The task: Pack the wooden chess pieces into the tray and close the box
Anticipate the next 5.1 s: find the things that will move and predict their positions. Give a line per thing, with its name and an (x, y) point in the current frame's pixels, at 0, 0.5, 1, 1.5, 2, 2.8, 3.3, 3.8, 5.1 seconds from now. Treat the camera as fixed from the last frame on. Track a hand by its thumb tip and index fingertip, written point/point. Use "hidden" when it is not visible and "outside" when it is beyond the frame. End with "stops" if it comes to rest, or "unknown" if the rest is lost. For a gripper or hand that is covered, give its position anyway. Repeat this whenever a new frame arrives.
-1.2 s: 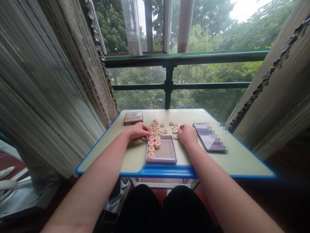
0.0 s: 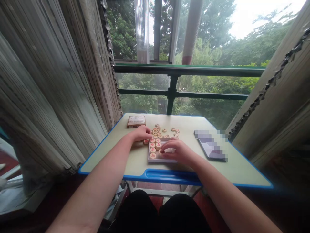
left hand: (151, 138)/(149, 138) (151, 138)/(149, 138) (151, 138)/(149, 138) (150, 137)/(149, 138) (150, 137)/(149, 138) (151, 137)/(149, 138) (151, 137)/(149, 138) (153, 138)/(151, 138) (150, 128)/(150, 130)
right hand: (162, 155)/(161, 154) (164, 155)/(163, 154) (163, 153)/(162, 153) (163, 150)/(164, 151) (160, 152)/(161, 153) (159, 153)/(162, 154) (168, 139)/(168, 141) (180, 132)/(180, 133) (172, 133)/(173, 132)

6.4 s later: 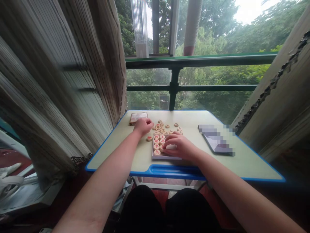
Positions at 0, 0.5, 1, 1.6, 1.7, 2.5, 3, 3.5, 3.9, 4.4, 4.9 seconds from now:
round wooden chess piece with red character: (149, 138) (149, 138) (149, 138) (149, 138) (149, 138) (149, 138) (149, 138) (150, 139) (150, 138) (151, 128) (160, 123)
left hand: (152, 123)/(152, 126) (152, 123)/(152, 125) (153, 120)/(152, 126) (153, 120)/(152, 126) (152, 120)/(152, 126) (152, 121)/(152, 126) (152, 122)/(151, 127) (148, 137)/(149, 132) (150, 140)/(152, 136) (154, 131)/(154, 127) (162, 126)/(160, 123)
right hand: (164, 150)/(164, 150) (163, 150)/(166, 149) (163, 149)/(166, 148) (164, 149)/(165, 147) (164, 148)/(165, 147) (164, 149)/(166, 148) (168, 137)/(169, 138) (173, 131)/(173, 133) (174, 137)/(170, 135) (174, 131)/(171, 131) (170, 126)/(167, 122)

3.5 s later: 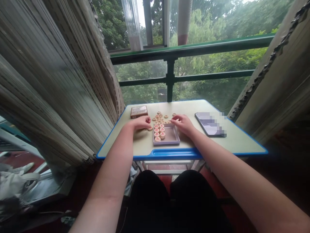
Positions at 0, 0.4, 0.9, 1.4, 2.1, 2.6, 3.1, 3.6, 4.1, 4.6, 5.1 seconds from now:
round wooden chess piece with red character: (150, 128) (150, 128) (150, 119) (158, 112) (162, 112) (164, 116) (166, 127) (167, 128) (169, 129) (167, 131) (166, 132)
left hand: (149, 127)/(149, 123) (150, 130)/(152, 126) (154, 121)/(153, 118) (161, 115)/(158, 114) (163, 116)/(162, 113) (157, 104)/(158, 108) (155, 108)/(153, 114) (156, 113)/(154, 119) (153, 110)/(151, 117) (151, 108)/(150, 116) (147, 108)/(147, 114)
right hand: (171, 120)/(171, 121) (172, 126)/(169, 124) (172, 120)/(169, 121) (168, 115)/(165, 112) (164, 116)/(163, 113) (166, 119)/(166, 117) (170, 129)/(167, 127) (169, 129)/(169, 129) (171, 129)/(170, 130) (169, 131)/(168, 131) (169, 132)/(168, 132)

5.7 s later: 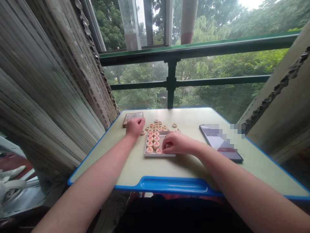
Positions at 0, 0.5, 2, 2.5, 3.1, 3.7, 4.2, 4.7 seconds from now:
round wooden chess piece with red character: hidden hidden (151, 124) (165, 134) (163, 140) (158, 146) (155, 149) (154, 150)
left hand: (144, 118)/(144, 124) (147, 119)/(145, 126) (139, 115)/(141, 122) (138, 115)/(140, 121) (140, 116)/(140, 122) stops
right hand: (164, 152)/(163, 151) (161, 152)/(161, 150) (150, 123)/(148, 120) (164, 135)/(162, 134) (164, 142)/(162, 139) (161, 148)/(159, 145) (159, 152)/(155, 148) (161, 148)/(158, 146)

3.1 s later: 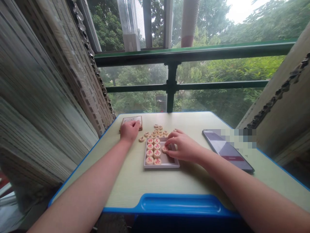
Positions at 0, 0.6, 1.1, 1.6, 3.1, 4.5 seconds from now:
round wooden chess piece with red character: (165, 149) (161, 156) (158, 160) (156, 161) (155, 160) (158, 168)
right hand: (167, 151)/(164, 148) (165, 159)/(161, 155) (162, 164)/(157, 159) (165, 160)/(160, 156) (158, 161)/(157, 161) (172, 145)/(168, 146)

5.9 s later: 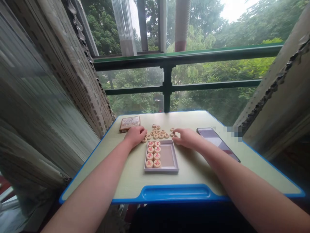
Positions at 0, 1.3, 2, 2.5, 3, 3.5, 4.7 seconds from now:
left hand: (146, 129)/(144, 134) (143, 131)/(145, 129) (144, 133)/(145, 129) (146, 134)/(145, 133) (146, 134)/(145, 133) (147, 133)/(146, 132) (146, 139)/(149, 130)

